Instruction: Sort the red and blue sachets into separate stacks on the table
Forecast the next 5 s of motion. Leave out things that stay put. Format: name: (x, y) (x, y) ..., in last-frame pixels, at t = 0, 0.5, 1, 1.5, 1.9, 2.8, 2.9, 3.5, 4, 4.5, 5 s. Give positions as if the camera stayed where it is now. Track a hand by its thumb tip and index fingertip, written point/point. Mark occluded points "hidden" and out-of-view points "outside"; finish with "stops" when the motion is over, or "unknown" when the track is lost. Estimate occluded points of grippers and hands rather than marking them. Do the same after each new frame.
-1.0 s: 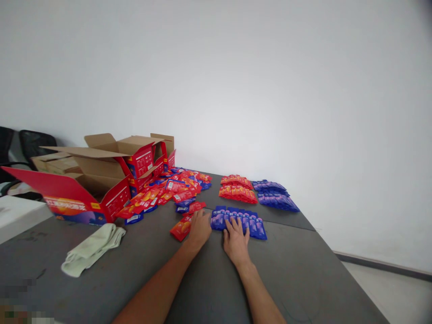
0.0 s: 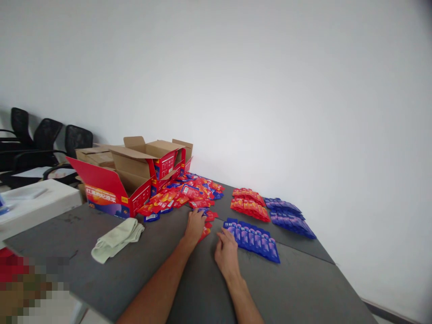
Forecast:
blue sachet: (203, 212) (226, 214) (241, 220) (238, 242) (253, 241) (269, 242) (269, 243) stops
blue sachet: (198, 213) (215, 214) (226, 228) (233, 225) (234, 232) (239, 240) (238, 241) (240, 240) (241, 240) (242, 232) (239, 231)
left hand: (204, 216)/(207, 213) (210, 208)/(213, 212) (223, 225)/(224, 226) (239, 239)/(236, 235) (242, 239)/(240, 233) (243, 242)/(243, 245) (243, 242)/(243, 245) (245, 247)/(245, 246) (241, 236)/(244, 238) (240, 243)/(239, 247) (241, 242)/(239, 244)
right hand: (223, 241)/(217, 234) (226, 236)/(222, 228) (240, 230)/(239, 235) (245, 239)/(246, 242) (262, 242)/(260, 245) (267, 250)/(271, 242) (267, 251)/(272, 243) (265, 245)/(270, 239) (242, 247)/(243, 235) (247, 244)/(252, 234) (240, 249)/(247, 234)

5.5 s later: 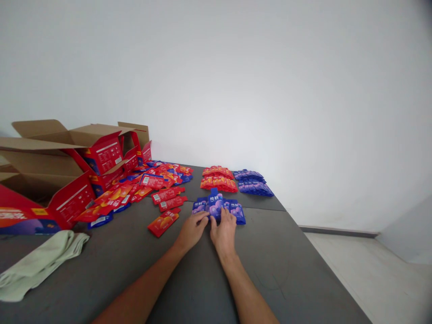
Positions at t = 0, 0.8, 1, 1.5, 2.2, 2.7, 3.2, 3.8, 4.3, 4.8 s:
blue sachet: (100, 221) (100, 221) (100, 221) (100, 221) (100, 221) (109, 218) (117, 216) (144, 214) (154, 207) (180, 204)
bunch of red sachets: (107, 203) (107, 203) (107, 203) (107, 203) (107, 203) (107, 203) (108, 206) (124, 215) (129, 215) (129, 215)
left hand: (207, 218)/(211, 214) (200, 221)/(201, 210) (200, 221)/(201, 211) (198, 221)/(201, 211) (157, 220)/(160, 209) (111, 224)/(110, 214) (116, 229)/(124, 218) (142, 234)/(148, 232) (158, 212)/(152, 213) (182, 202)/(181, 199)
right hand: (216, 217)/(222, 208) (227, 215)/(233, 210) (226, 217)/(232, 210) (225, 217)/(230, 210) (171, 215)/(171, 207) (123, 211)/(121, 208) (123, 214)/(120, 212) (153, 220)/(146, 221) (167, 235)/(154, 229) (186, 217)/(187, 215)

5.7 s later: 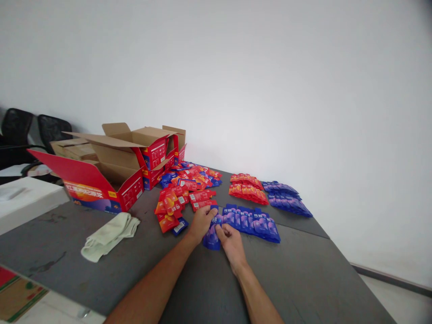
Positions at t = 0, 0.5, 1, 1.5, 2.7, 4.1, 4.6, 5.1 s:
blue sachet: (214, 230) (215, 228) (234, 219) (249, 220) stops
left hand: (218, 209)/(215, 217) (215, 207)/(211, 216) (233, 234)/(228, 213) (247, 226)/(252, 217) (252, 233)/(253, 222) (188, 224)/(188, 226) (204, 215)/(208, 217) (207, 218)/(208, 218)
right hand: (218, 228)/(222, 238) (222, 226)/(225, 236) (239, 221)/(241, 218) (259, 232)/(256, 223) (261, 236)/(258, 227) (198, 237)/(193, 228) (201, 234)/(204, 213) (211, 237)/(207, 224)

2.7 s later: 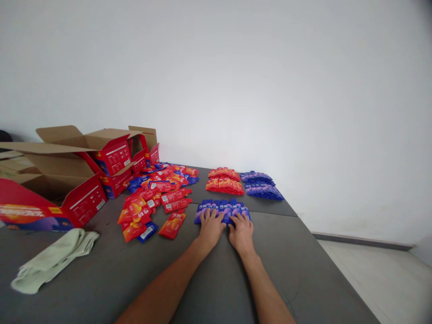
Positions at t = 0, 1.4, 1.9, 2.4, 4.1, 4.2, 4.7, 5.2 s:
blue sachet: (147, 232) hidden hidden (153, 232) (195, 212) (202, 209) (214, 212) (216, 212)
left hand: (224, 224)/(225, 213) (153, 228)/(155, 230) (168, 216)/(173, 217) (175, 217)/(178, 217) (189, 219)/(188, 210) (195, 220)/(195, 208) (211, 214)/(214, 209) (212, 214)/(215, 213)
right hand: (233, 225)/(230, 217) (164, 239)/(159, 230) (164, 236)/(168, 213) (177, 237)/(174, 224) (195, 223)/(196, 223) (204, 217)/(207, 211) (221, 227)/(221, 212) (217, 226)/(222, 212)

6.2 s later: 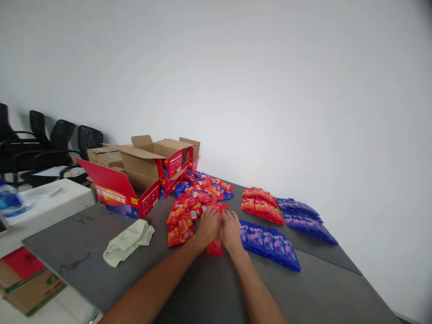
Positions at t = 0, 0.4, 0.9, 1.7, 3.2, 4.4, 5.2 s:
blue sachet: hidden hidden (204, 199) (207, 200) (248, 236) (243, 233) (243, 233)
left hand: (220, 219)/(221, 218) (200, 201)/(202, 200) (200, 192)/(202, 190) (204, 201)/(207, 202) (246, 234)/(247, 237) (236, 237)/(238, 227) (187, 216)/(190, 210)
right hand: (224, 222)/(221, 213) (204, 207)/(203, 198) (202, 207)/(199, 202) (204, 210)/(202, 202) (256, 250)/(252, 239) (244, 239)/(239, 230) (191, 210)/(189, 210)

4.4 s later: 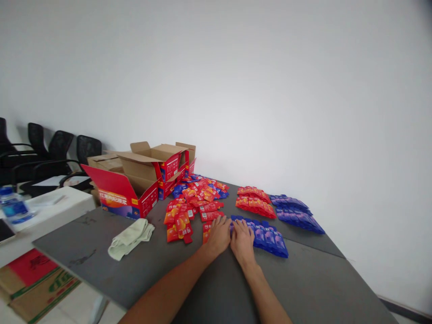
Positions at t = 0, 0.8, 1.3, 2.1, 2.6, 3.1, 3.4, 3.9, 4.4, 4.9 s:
bunch of blue sachets: (179, 191) (179, 191) (179, 191) (184, 187) (184, 186) (186, 183) (187, 181) (197, 180) (201, 208) (211, 223)
left hand: (228, 228)/(231, 220) (184, 213)/(187, 208) (180, 196)/(179, 194) (186, 186)/(182, 185) (186, 189)/(184, 187) unknown
right hand: (236, 230)/(232, 222) (188, 208)/(186, 208) (190, 199)/(187, 196) (192, 201)/(191, 197) (191, 201)/(193, 192) (191, 201)/(192, 193) (193, 199)/(194, 191) (194, 200)/(196, 191) (204, 221)/(203, 213) (219, 229)/(216, 226)

